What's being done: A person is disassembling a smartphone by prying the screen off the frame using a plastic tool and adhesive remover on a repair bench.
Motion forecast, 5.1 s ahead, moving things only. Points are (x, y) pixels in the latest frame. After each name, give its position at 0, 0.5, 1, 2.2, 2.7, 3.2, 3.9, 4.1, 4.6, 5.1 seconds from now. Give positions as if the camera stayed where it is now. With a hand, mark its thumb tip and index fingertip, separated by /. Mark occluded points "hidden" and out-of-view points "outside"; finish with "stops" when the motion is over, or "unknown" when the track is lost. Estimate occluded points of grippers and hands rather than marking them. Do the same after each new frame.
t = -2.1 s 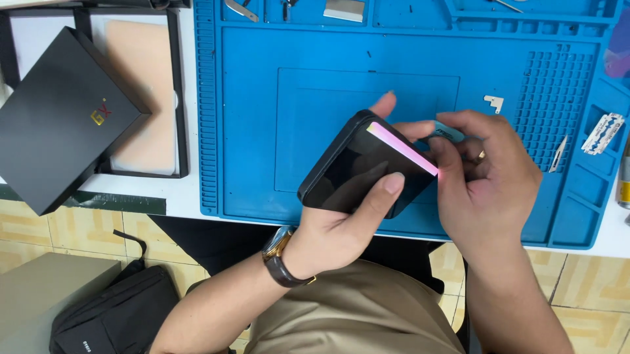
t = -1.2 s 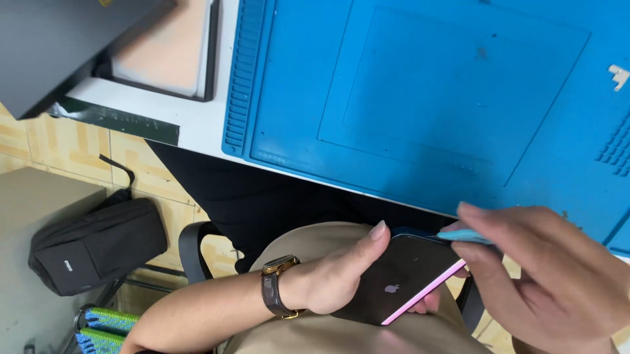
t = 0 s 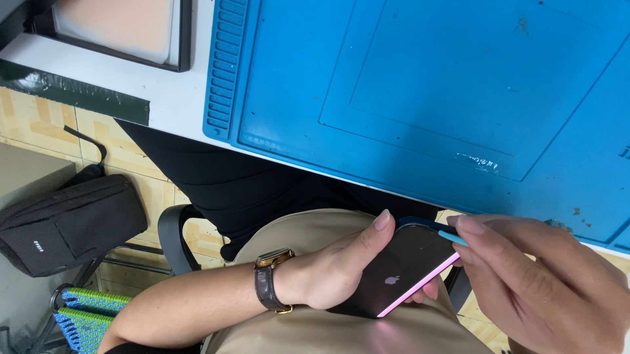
dark blue smartphone: (402, 268) (391, 249) (396, 246) (394, 246) (391, 244) (395, 243) (394, 243) (395, 243) stops
teal pry tool with metal blade: (451, 237) (428, 205) (453, 191) (437, 185) (430, 204) (443, 187) (425, 208) (434, 193) (442, 183) (445, 180)
left hand: (387, 211)/(440, 274) (388, 178)/(431, 268) (386, 178)/(452, 240) (387, 176)/(442, 243) (387, 176)/(430, 259) (387, 175)/(431, 257) (387, 176)/(432, 259) (386, 177)/(439, 246) (386, 178)/(435, 254) (387, 177)/(443, 244)
right hand: (460, 254)/(462, 216) (437, 227)/(433, 205) (445, 197)/(458, 162) (433, 189)/(438, 155) (440, 209)/(432, 188) (442, 196)/(448, 156) (435, 222)/(430, 190) (432, 211)/(442, 168) (440, 199)/(441, 143) (443, 206)/(442, 143)

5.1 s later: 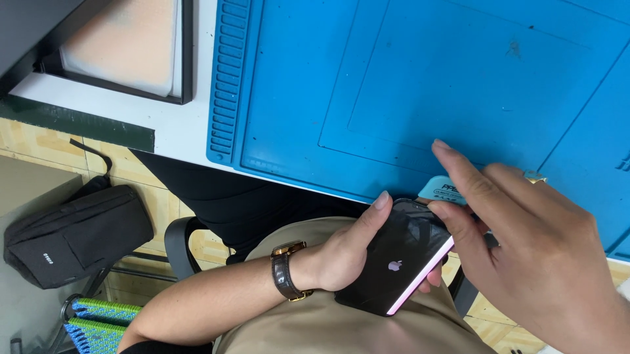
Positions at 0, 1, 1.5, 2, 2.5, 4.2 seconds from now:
dark blue smartphone: (398, 258) outside hidden outside (611, 335) (417, 155)
teal pry tool with metal blade: (441, 192) (567, 199) outside outside outside (549, 131)
right hand: (440, 217)/(436, 156) (542, 226)/(537, 203) (601, 225)/outside (595, 239)/(622, 204) outside (559, 234)/(624, 135)

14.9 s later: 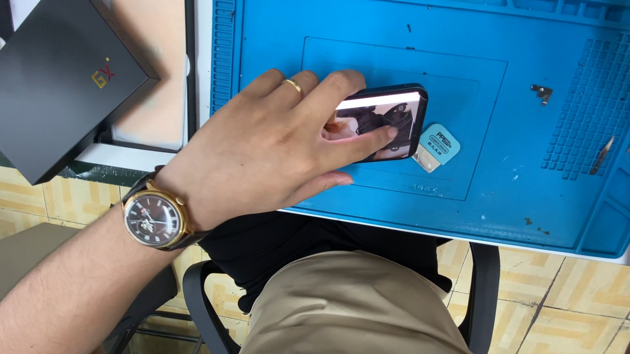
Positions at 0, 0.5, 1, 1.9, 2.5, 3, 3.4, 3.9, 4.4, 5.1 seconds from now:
dark blue smartphone: (364, 126) (375, 137) (379, 149) (240, 168) (244, 138) (239, 137) (222, 127) (230, 131) (253, 156) (255, 157)
teal pry tool with metal blade: (436, 148) (436, 148) (436, 148) (443, 175) (354, 144) (357, 145) (356, 133) (354, 139) (357, 158) (357, 161)
left hand: (347, 177)/(386, 128) (362, 154)/(409, 76) (363, 160)/(370, 136) (219, 177)/(227, 144) (239, 144)/(254, 114) (244, 146)/(245, 105) (127, 166)/(230, 90) (148, 131)/(241, 93) (171, 169)/(260, 123) (179, 170)/(251, 136)

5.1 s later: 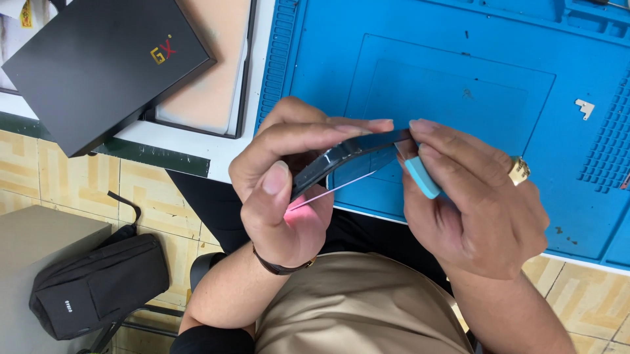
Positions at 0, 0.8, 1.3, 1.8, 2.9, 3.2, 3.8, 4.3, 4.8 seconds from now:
dark blue smartphone: (349, 160) (357, 175) (367, 174) (392, 193) (406, 208) (415, 223) (395, 263) (408, 269) (422, 271)
teal pry tool with metal blade: (417, 171) (442, 173) (455, 166) (468, 182) (456, 221) (490, 214) (517, 199) (517, 205) (519, 204)
left hand: (277, 168)/(344, 141) (290, 182)/(360, 155) (303, 178)/(370, 153) (329, 197)/(400, 171) (333, 221)/(400, 194) (343, 225)/(421, 200) (268, 274)/(448, 232) (275, 275)/(455, 242) (293, 273)/(464, 245)
right hand: (400, 146)/(423, 149) (424, 169)/(422, 142) (427, 169)/(429, 140) (419, 177)/(428, 147) (410, 205)/(449, 182) (448, 187)/(474, 181) (476, 205)/(503, 157) (481, 206)/(508, 150) (483, 208)/(509, 148)

